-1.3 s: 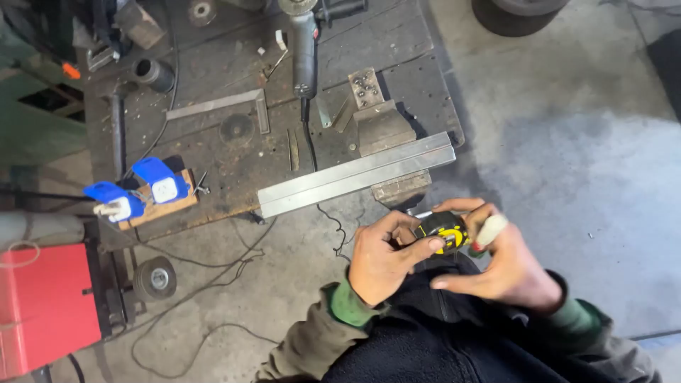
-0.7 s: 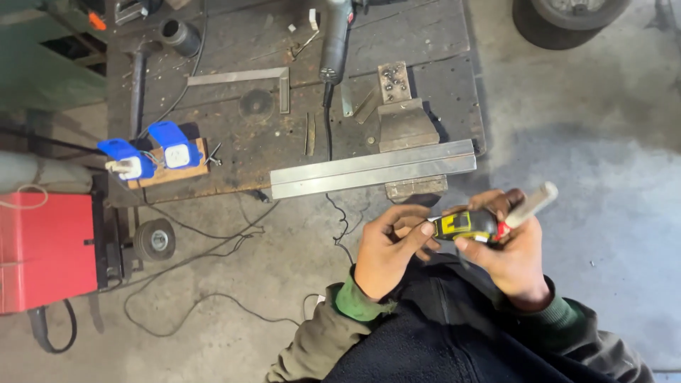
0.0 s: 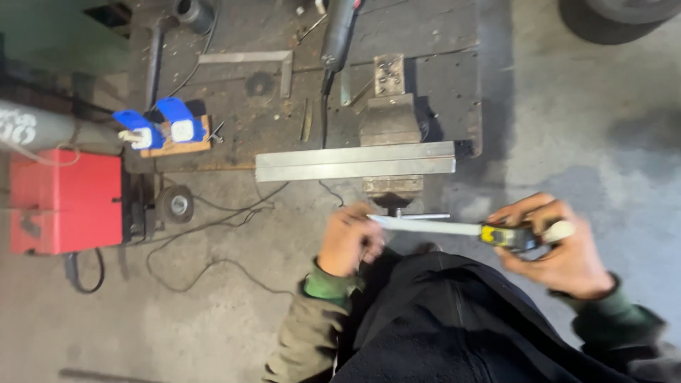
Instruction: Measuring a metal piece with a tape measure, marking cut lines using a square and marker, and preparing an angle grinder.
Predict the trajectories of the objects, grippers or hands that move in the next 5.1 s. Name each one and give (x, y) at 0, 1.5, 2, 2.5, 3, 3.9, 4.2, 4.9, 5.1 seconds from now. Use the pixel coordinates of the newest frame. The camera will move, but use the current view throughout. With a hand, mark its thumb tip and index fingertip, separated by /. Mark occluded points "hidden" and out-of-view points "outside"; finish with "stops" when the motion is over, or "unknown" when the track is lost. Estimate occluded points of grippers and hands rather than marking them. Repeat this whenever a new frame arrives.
yellow and black tape measure: (509, 236) (499, 152) (517, 155) (510, 165) (516, 161) (508, 160) stops
white marker with red band and green tip: (555, 232) (511, 177) (530, 168) (527, 171) (530, 168) (523, 168) (523, 170) stops
left hand: (372, 229)/(377, 218) (271, 169)/(259, 152) (470, 169)/(464, 154) (474, 168)/(473, 163) (476, 163)/(475, 158) (458, 171)/(460, 164) (468, 153)/(459, 160) (470, 164)/(470, 164) (468, 168)/(463, 164)
right hand: (505, 256)/(538, 233) (522, 175)/(486, 164) (537, 177)/(506, 157) (533, 178)/(503, 158) (538, 176)/(511, 158) (544, 174)/(501, 160) (543, 175)/(501, 161) (539, 178)/(498, 163) (539, 180)/(500, 162)

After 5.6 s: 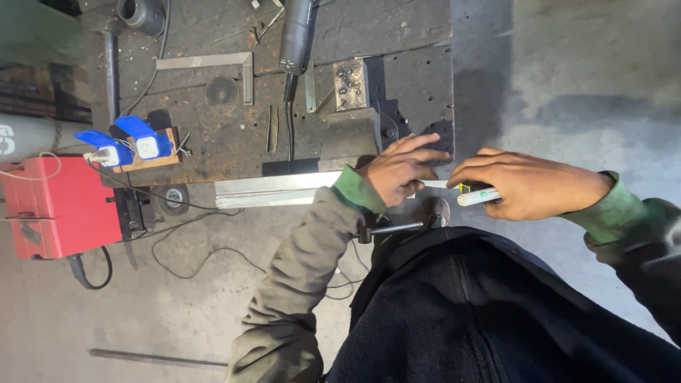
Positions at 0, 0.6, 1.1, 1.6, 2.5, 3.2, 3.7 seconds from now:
yellow and black tape measure: (469, 187) (473, 193) (490, 206) (477, 188) (451, 186) (428, 195) (427, 188)
white marker with red band and green tip: (479, 197) (483, 201) (477, 209) (355, 233) (238, 288) (186, 223) (186, 221)
left hand: (414, 189)/(431, 185) (468, 226)/(483, 180) (476, 223)/(475, 200) (314, 252)/(318, 224) (216, 294)/(224, 298) (213, 204)/(195, 213) (212, 207)/(198, 218)
right hand: (498, 208)/(457, 187) (496, 214)/(469, 203) (497, 234)/(480, 212) (472, 214)/(463, 200) (439, 203)/(447, 187) (421, 199)/(428, 196) (422, 193)/(437, 184)

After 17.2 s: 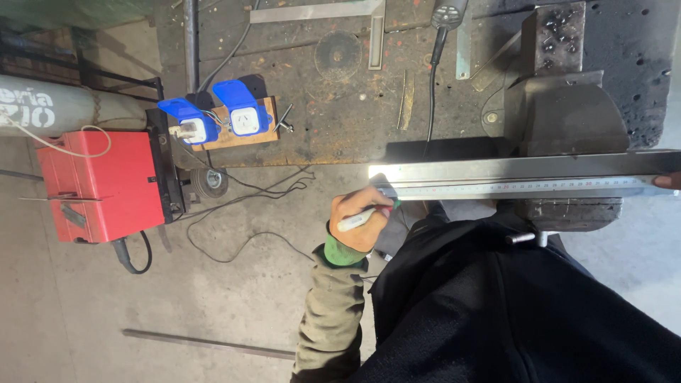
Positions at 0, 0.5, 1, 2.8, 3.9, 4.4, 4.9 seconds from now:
yellow and black tape measure: hidden (603, 183) (616, 179) (337, 87) stops
white marker with red band and green tip: (364, 216) (347, 201) (339, 208) (190, 199) (395, 259) (325, 219) (357, 189)
steel L-shaped try square: (328, 11) (328, 11) (328, 11) hidden (394, 224) (398, 240) (402, 245)
left hand: (386, 210)/(393, 206) (380, 193)/(362, 179) (374, 198)/(356, 184) (245, 180)/(217, 174) (415, 245)/(407, 253) (339, 211)/(346, 186) (374, 181)/(375, 174)

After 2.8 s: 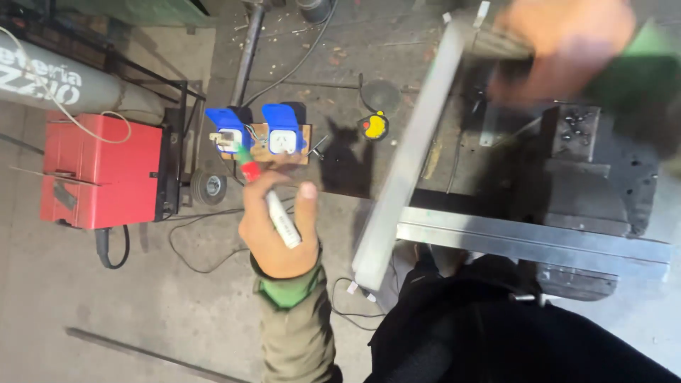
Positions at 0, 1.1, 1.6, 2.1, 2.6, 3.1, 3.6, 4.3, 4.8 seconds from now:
white marker with red band and green tip: (267, 198) (416, 291) (371, 240) (400, 218) (404, 218) (409, 218) (418, 223) (414, 223) (373, 215)
steel L-shaped try square: hidden (439, 255) (442, 270) (448, 276) (446, 275) (445, 276) (449, 278) (441, 279) (434, 280)
left hand: (319, 190)/(296, 180) (437, 282)/(428, 288) (388, 234)/(393, 214) (416, 214)/(419, 208) (420, 214)/(420, 210) (425, 217)/(423, 212) (434, 220)/(430, 214) (428, 220)/(425, 213) (387, 211)/(386, 209)

